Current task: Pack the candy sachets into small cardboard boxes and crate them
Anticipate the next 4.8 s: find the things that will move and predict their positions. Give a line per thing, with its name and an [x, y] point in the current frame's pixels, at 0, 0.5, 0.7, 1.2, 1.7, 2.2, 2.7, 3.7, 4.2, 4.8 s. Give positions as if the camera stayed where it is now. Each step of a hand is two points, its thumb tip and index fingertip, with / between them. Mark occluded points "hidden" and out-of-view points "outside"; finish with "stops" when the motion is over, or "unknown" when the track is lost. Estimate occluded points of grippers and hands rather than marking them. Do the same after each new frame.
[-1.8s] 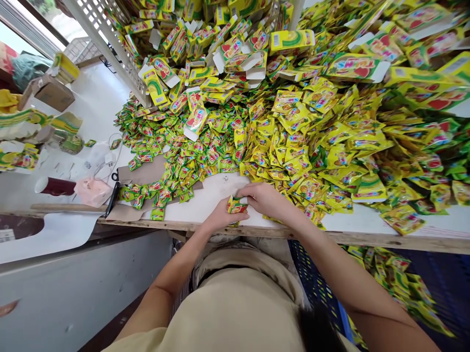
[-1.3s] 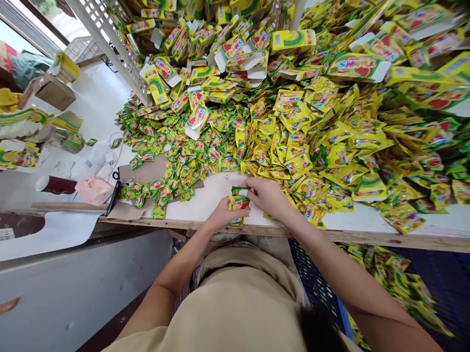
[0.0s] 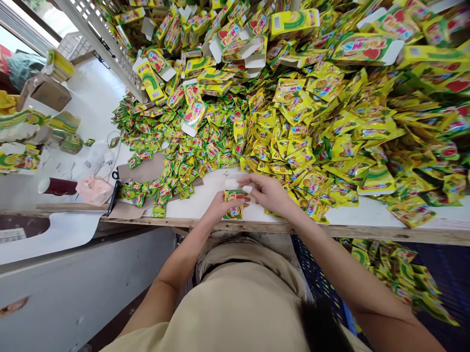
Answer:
small yellow-green candy box: [234, 204] [242, 207] [243, 207] [241, 206] [241, 204] [242, 206] stops
left hand: [247, 200]/[247, 195] [240, 192]/[247, 187] [240, 194]/[247, 188] [240, 193]/[245, 185] [239, 190]/[246, 185] [243, 196]/[250, 189] [247, 192]/[248, 189] [243, 200]/[240, 195] [243, 193]/[238, 195] [238, 202]/[238, 196]
right hand: [249, 188]/[239, 182] [244, 199]/[243, 195] [249, 200]/[247, 194] [243, 193]/[249, 190] [238, 190]/[248, 189] [237, 194]/[244, 194] [247, 193]/[247, 191] [244, 201]/[246, 198] [242, 195]/[248, 195] [251, 201]/[246, 198]

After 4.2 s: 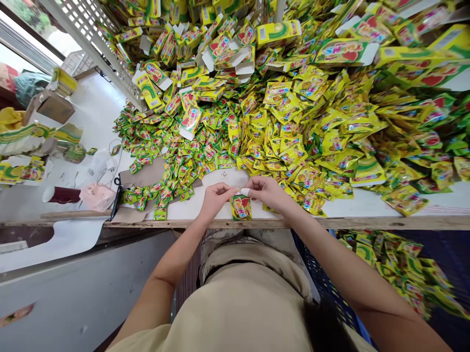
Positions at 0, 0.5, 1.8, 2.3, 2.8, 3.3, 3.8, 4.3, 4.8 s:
small yellow-green candy box: [191, 119] [191, 119] [191, 119] [191, 119] [191, 119] [191, 119] [191, 119] [191, 119] [200, 128]
bunch of yellow and green candy sachets: hidden hidden hidden [234, 164] [231, 181] [236, 187] [235, 185] [239, 182] [235, 210]
left hand: [239, 190]/[236, 194] [236, 200]/[236, 194] [216, 178]/[216, 173] [229, 168]/[224, 161] [219, 170]/[225, 170] [241, 186]/[238, 179] [233, 182]/[234, 177] [218, 156]/[211, 148] [204, 143]/[194, 123]
right hand: [239, 193]/[245, 193] [248, 199]/[243, 196] unknown

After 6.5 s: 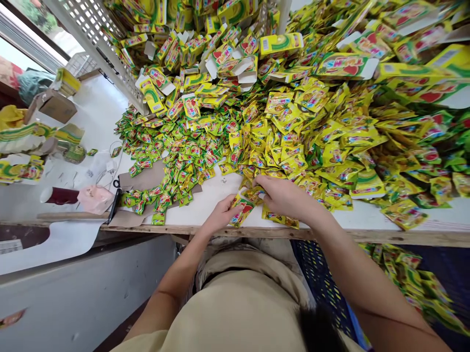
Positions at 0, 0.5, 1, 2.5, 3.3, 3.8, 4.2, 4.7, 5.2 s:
left hand: [245, 207]/[245, 202] [246, 209]/[244, 206] [243, 206]/[244, 201] [247, 209]/[247, 202] [253, 211]/[250, 203] [251, 212]/[249, 205] [249, 212]/[247, 204] [251, 211]/[247, 204] [253, 219]/[247, 207]
right hand: [266, 194]/[254, 189] [252, 190]/[237, 186] [256, 192]/[241, 187] [256, 192]/[241, 195] [256, 195]/[241, 198] [256, 193]/[244, 194] [258, 194]/[247, 194] [253, 206]/[244, 200] [260, 200]/[249, 196]

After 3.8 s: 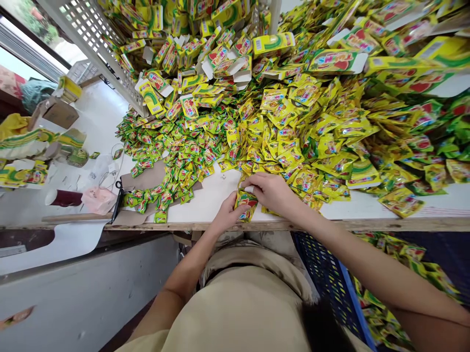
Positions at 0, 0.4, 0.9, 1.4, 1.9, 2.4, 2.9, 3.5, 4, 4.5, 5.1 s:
left hand: [250, 205]/[247, 199] [248, 205]/[246, 199] [249, 204]/[246, 198] [252, 212]/[246, 202] [234, 195]/[247, 196] [242, 197]/[251, 194] [243, 203]/[242, 197] [244, 194]/[243, 195] [242, 203]/[239, 196] stops
right hand: [253, 186]/[242, 188] [256, 188]/[245, 188] [252, 200]/[243, 194] [258, 193]/[247, 190] [247, 192]/[245, 193] [245, 199]/[246, 193] [250, 201]/[245, 199] [247, 196]/[248, 195] [251, 202]/[248, 196] [252, 197]/[253, 196] [257, 200]/[249, 194]

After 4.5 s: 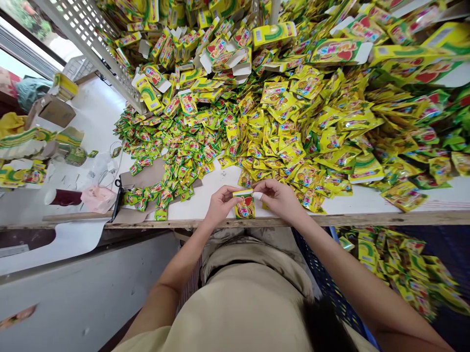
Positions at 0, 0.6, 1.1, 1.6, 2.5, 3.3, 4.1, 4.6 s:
bunch of yellow and green candy sachets: hidden hidden hidden hidden [242, 195] [234, 188] [235, 185] [239, 192]
left hand: [244, 200]/[240, 192] [243, 199]/[242, 193] [245, 198]/[243, 194] [232, 187]/[230, 182] [213, 153]/[211, 148] [242, 188]/[235, 181] [241, 184]/[236, 177] [199, 123]/[191, 120]

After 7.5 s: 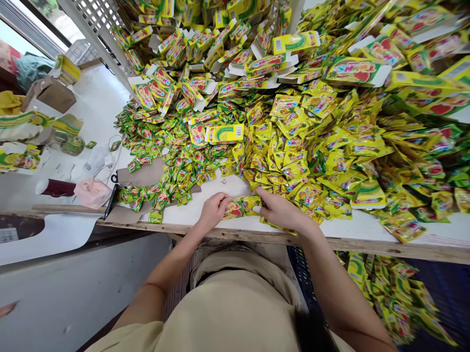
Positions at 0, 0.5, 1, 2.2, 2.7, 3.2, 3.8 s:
bunch of yellow and green candy sachets: [250, 205] [248, 198] [244, 198] hidden hidden hidden hidden
left hand: [229, 199]/[231, 202] [231, 202]/[233, 203] [239, 208]/[235, 204] [246, 212]/[239, 202] [246, 214]/[238, 205] [247, 216]/[240, 202] [248, 217]/[242, 203]
right hand: [258, 207]/[253, 202] [251, 199]/[250, 192] [248, 198]/[244, 195] [244, 198]/[237, 198] [251, 210]/[236, 208] [255, 205]/[238, 204] [249, 205]/[232, 206]

